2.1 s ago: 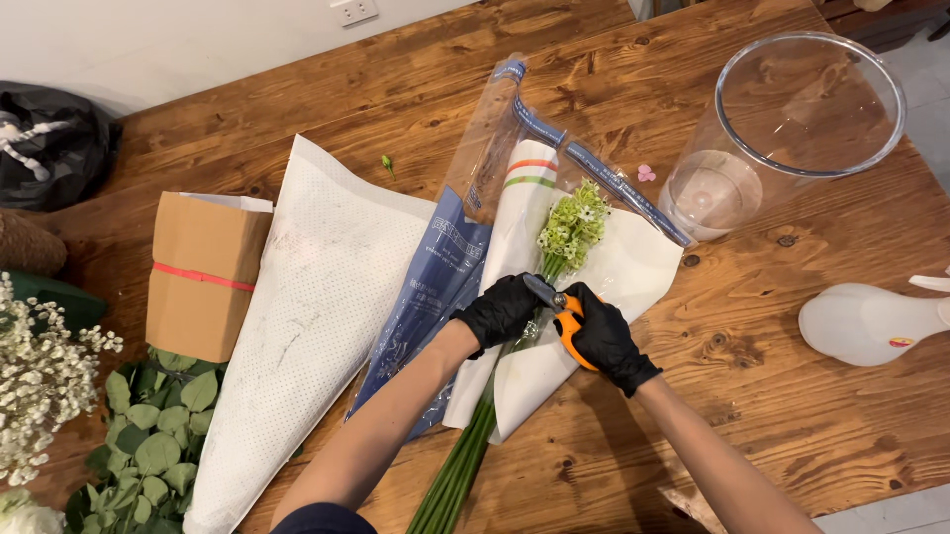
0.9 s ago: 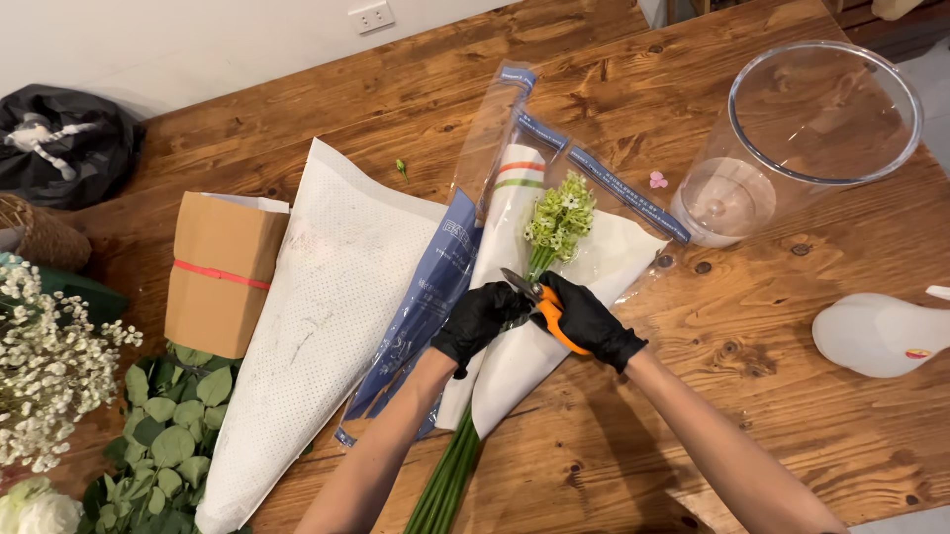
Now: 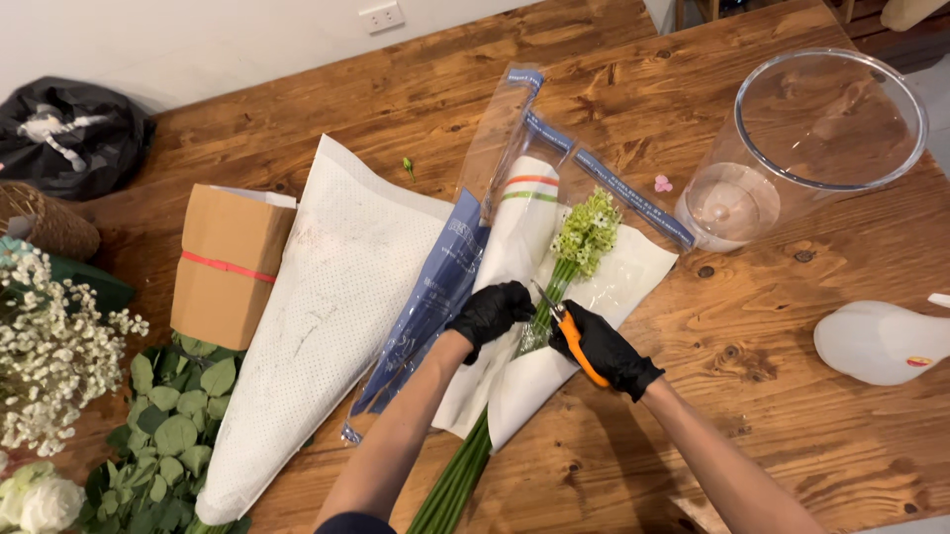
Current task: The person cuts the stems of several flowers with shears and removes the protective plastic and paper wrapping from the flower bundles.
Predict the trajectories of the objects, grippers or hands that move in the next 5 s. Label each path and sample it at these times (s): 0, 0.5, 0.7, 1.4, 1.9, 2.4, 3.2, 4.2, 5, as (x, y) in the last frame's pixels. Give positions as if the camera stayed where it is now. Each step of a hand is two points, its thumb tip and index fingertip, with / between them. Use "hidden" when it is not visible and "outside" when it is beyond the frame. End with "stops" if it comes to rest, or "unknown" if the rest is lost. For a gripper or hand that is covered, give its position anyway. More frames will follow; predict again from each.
orange-handled shears: (567, 328) (590, 333) (588, 342) (568, 358) (597, 375) (534, 333) (604, 385) (613, 380) (613, 378)
bunch of long-stemmed green-white flowers: (534, 323) (527, 325) (526, 334) (528, 353) (530, 335) (511, 343) (554, 372) stops
white wrapping paper with red and green stripes: (552, 294) (556, 309) (557, 315) (560, 317) (553, 319) (549, 301) (571, 344) stops
clear and blue plastic sleeve: (456, 249) (456, 249) (456, 249) (456, 249) (456, 249) (456, 249) (456, 249) (492, 280) (499, 299)
left hand: (528, 316)/(541, 308) (543, 315)/(540, 297) (531, 286)/(535, 286) (568, 314)/(559, 307) (545, 289)/(536, 283) (533, 330)/(529, 306) (546, 326)/(562, 328) (565, 375)/(581, 363) (556, 376)/(564, 346)
right hand: (548, 337)/(557, 330) (583, 363)/(586, 320) (586, 359)/(587, 330) (568, 347)/(590, 345) (593, 389)/(597, 354) (514, 334)/(525, 313) (569, 383)/(586, 379) (580, 379)/(592, 370) (589, 375)/(598, 372)

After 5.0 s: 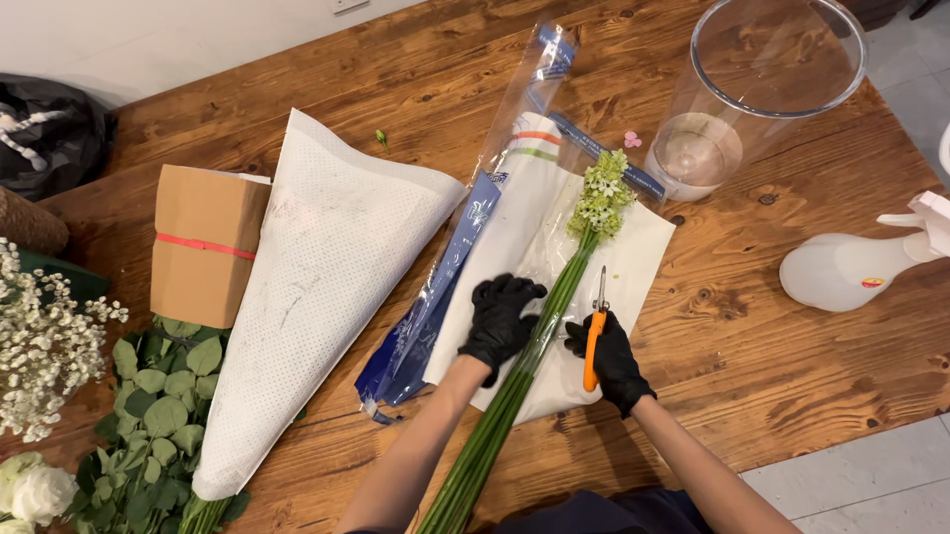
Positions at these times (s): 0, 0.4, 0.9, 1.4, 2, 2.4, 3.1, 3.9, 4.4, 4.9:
orange-handled shears: (597, 325) (586, 321) (611, 312) (554, 301) (548, 332) (541, 336) (540, 335) (535, 343) (565, 311) (554, 338)
bunch of long-stemmed green-white flowers: (545, 329) (525, 322) (500, 303) (500, 306) (495, 315) (495, 318) (498, 319) (498, 316) (492, 312) (493, 308)
clear and blue plastic sleeve: (475, 220) (449, 228) stops
left hand: (542, 326)/(548, 296) (535, 358)/(522, 315) (502, 324)/(506, 282) (502, 320)/(521, 292) (501, 314)/(508, 297) (498, 313)/(506, 303) (498, 304)/(501, 299) (497, 305)/(498, 304) (501, 310)/(489, 290) (517, 321)/(506, 310)
right hand: (574, 323)/(582, 321) (557, 330)/(571, 318) (590, 324)/(610, 291) (545, 313)/(552, 288) (552, 347)/(546, 311) (550, 311)/(564, 318) (534, 342)/(540, 306) (528, 354)/(543, 341) (547, 319)/(547, 321) (530, 345)/(535, 346)

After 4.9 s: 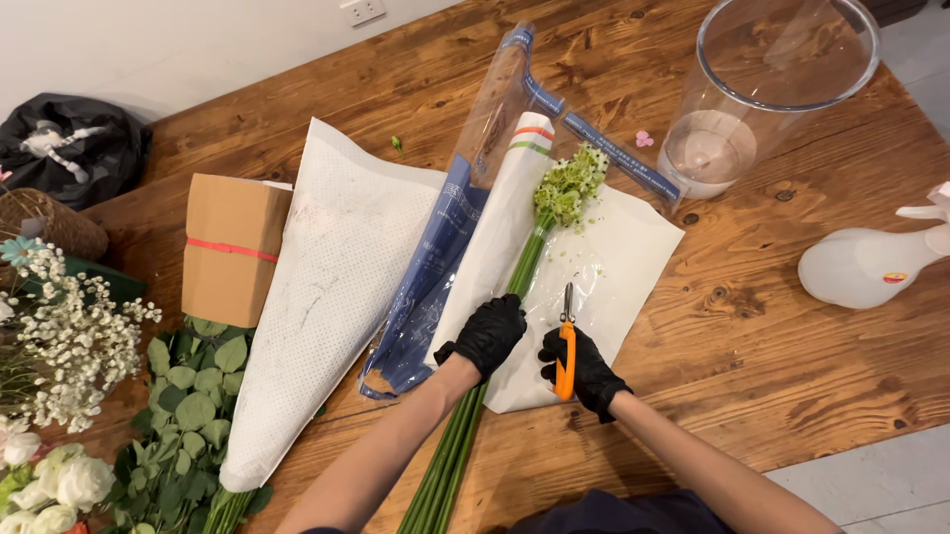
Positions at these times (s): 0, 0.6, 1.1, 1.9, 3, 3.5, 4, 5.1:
orange-handled shears: (567, 338) (543, 316) (551, 325) (573, 327) (572, 313) (568, 314) (554, 310) (580, 309)
bunch of long-stemmed green-white flowers: (506, 309) (521, 327) (532, 319) (540, 327) (531, 324) (528, 323) (524, 319) (530, 313)
clear and blue plastic sleeve: (453, 220) (453, 220) (453, 220) (470, 234) (489, 233) (484, 240) (457, 229) (457, 229)
left hand: (530, 320)/(519, 310) (509, 322)/(495, 318) (486, 287)/(491, 284) (546, 314)/(539, 311) (542, 292)/(537, 283) (518, 358)/(542, 340) (529, 342)/(534, 336) (547, 361)/(548, 334)
right hand: (543, 345)/(548, 345) (507, 314)/(530, 319) (510, 330)/(529, 324) (548, 311)/(553, 320) (546, 325)/(551, 318) (543, 345)/(548, 328) (531, 339)/(552, 297) (562, 338)/(556, 325)

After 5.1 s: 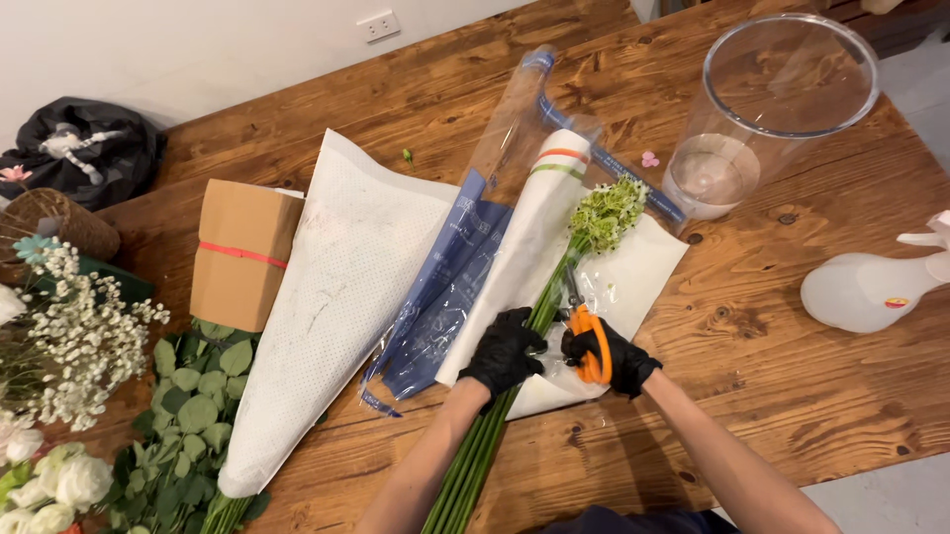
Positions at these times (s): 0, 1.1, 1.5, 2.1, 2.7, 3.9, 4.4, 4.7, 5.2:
orange-handled shears: (583, 323) (578, 337) (576, 339) (627, 334) (564, 280) (589, 332) (635, 310) (620, 336) (620, 316)
bunch of long-stemmed green-white flowers: (534, 326) (527, 331) (534, 332) (535, 331) (534, 329) (514, 298) (531, 316) (527, 320) (538, 322)
white wrapping paper with red and green stripes: (561, 285) (561, 285) (561, 285) (561, 285) (561, 285) (561, 285) (564, 306) stops
left hand: (550, 374)/(551, 348) (543, 358)/(537, 356) (524, 312)/(522, 324) (502, 299)/(498, 286) (501, 257)/(545, 274) (522, 341)/(522, 353) (520, 393)/(517, 410) (526, 387)/(521, 391) (536, 384)/(526, 384)
right hand: (565, 352)/(560, 339) (549, 358)/(553, 349) (545, 354)/(556, 334) (605, 352)/(612, 327) (553, 275)/(557, 266) (577, 328)/(578, 312) (610, 306)/(610, 294) (604, 348)/(617, 316) (614, 326)/(629, 302)

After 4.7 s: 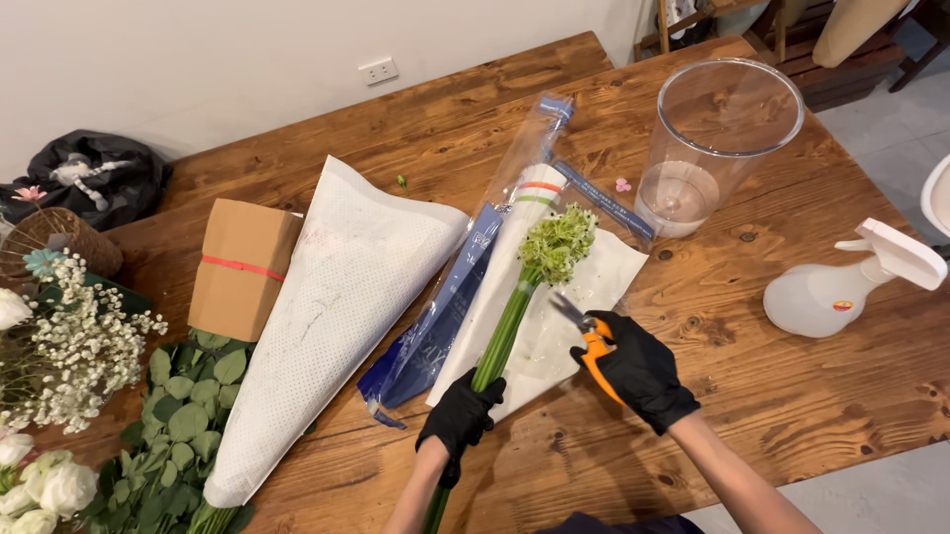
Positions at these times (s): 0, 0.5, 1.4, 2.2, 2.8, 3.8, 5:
orange-handled shears: (594, 340) (592, 320) (591, 328) (590, 291) (582, 299) (540, 286) (583, 281)
bunch of long-stemmed green-white flowers: (508, 326) (519, 330) (516, 327) (534, 312) (541, 316) (564, 313) (539, 287)
white wrapping paper with red and green stripes: (537, 304) (537, 304) (537, 304) (537, 304) (537, 304) (510, 293) (541, 309)
clear and blue plastic sleeve: (473, 260) (473, 260) (473, 260) (473, 260) (473, 260) (473, 260) (467, 280)
left hand: (505, 385)/(501, 391) (515, 384)/(507, 387) (514, 380)/(502, 379) (527, 381)/(515, 385) (536, 380)/(537, 394) (530, 404)/(540, 440) (509, 384)/(516, 419)
right hand: (578, 351)/(591, 322) (586, 329)/(599, 307) (590, 336)/(583, 325) (598, 280)/(586, 282) (592, 286)/(584, 284) (564, 268)/(555, 273) (581, 267)/(572, 275)

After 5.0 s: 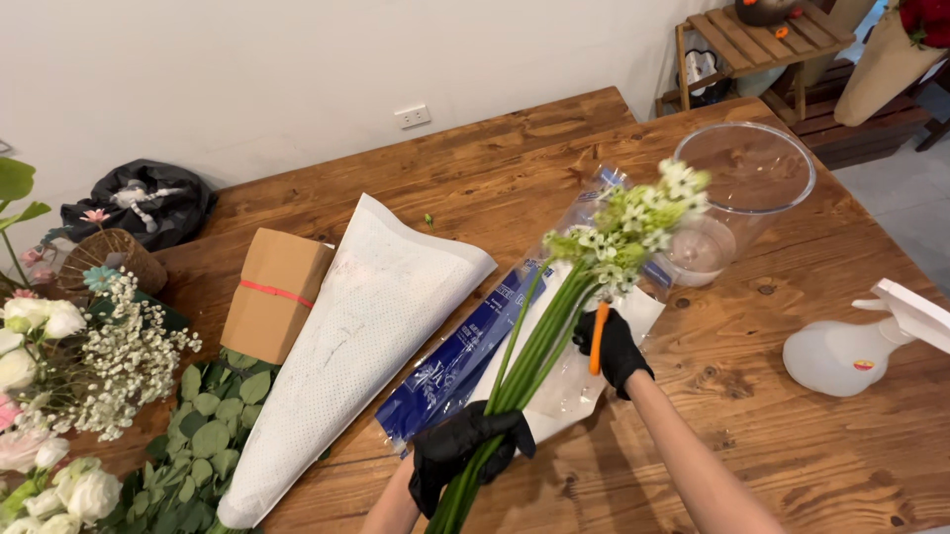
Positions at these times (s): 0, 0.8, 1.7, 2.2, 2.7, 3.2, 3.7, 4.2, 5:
orange-handled shears: (600, 323) (637, 330) (652, 341) (658, 348) (665, 340) (670, 341) (664, 346) (656, 351) (635, 458)
bunch of long-stemmed green-white flowers: (555, 326) (547, 358) (558, 356) (571, 359) (576, 364) (578, 364) (574, 370) (569, 368) (542, 367)
left hand: (523, 419)/(528, 454) (513, 444)/(495, 430) (535, 440)/(523, 438) (543, 442)/(527, 443) (546, 446)/(531, 448) (546, 446)/(531, 448) (544, 449)/(530, 448) (538, 450)/(525, 448) (532, 438)/(517, 463)
right hand: (597, 310)/(589, 317) (645, 319)/(633, 305) (646, 351)/(653, 318) (655, 364)/(671, 338) (657, 355)/(676, 329) (653, 370)/(683, 328) (659, 367)/(681, 338) (662, 361)/(658, 334) (640, 468)/(628, 441)

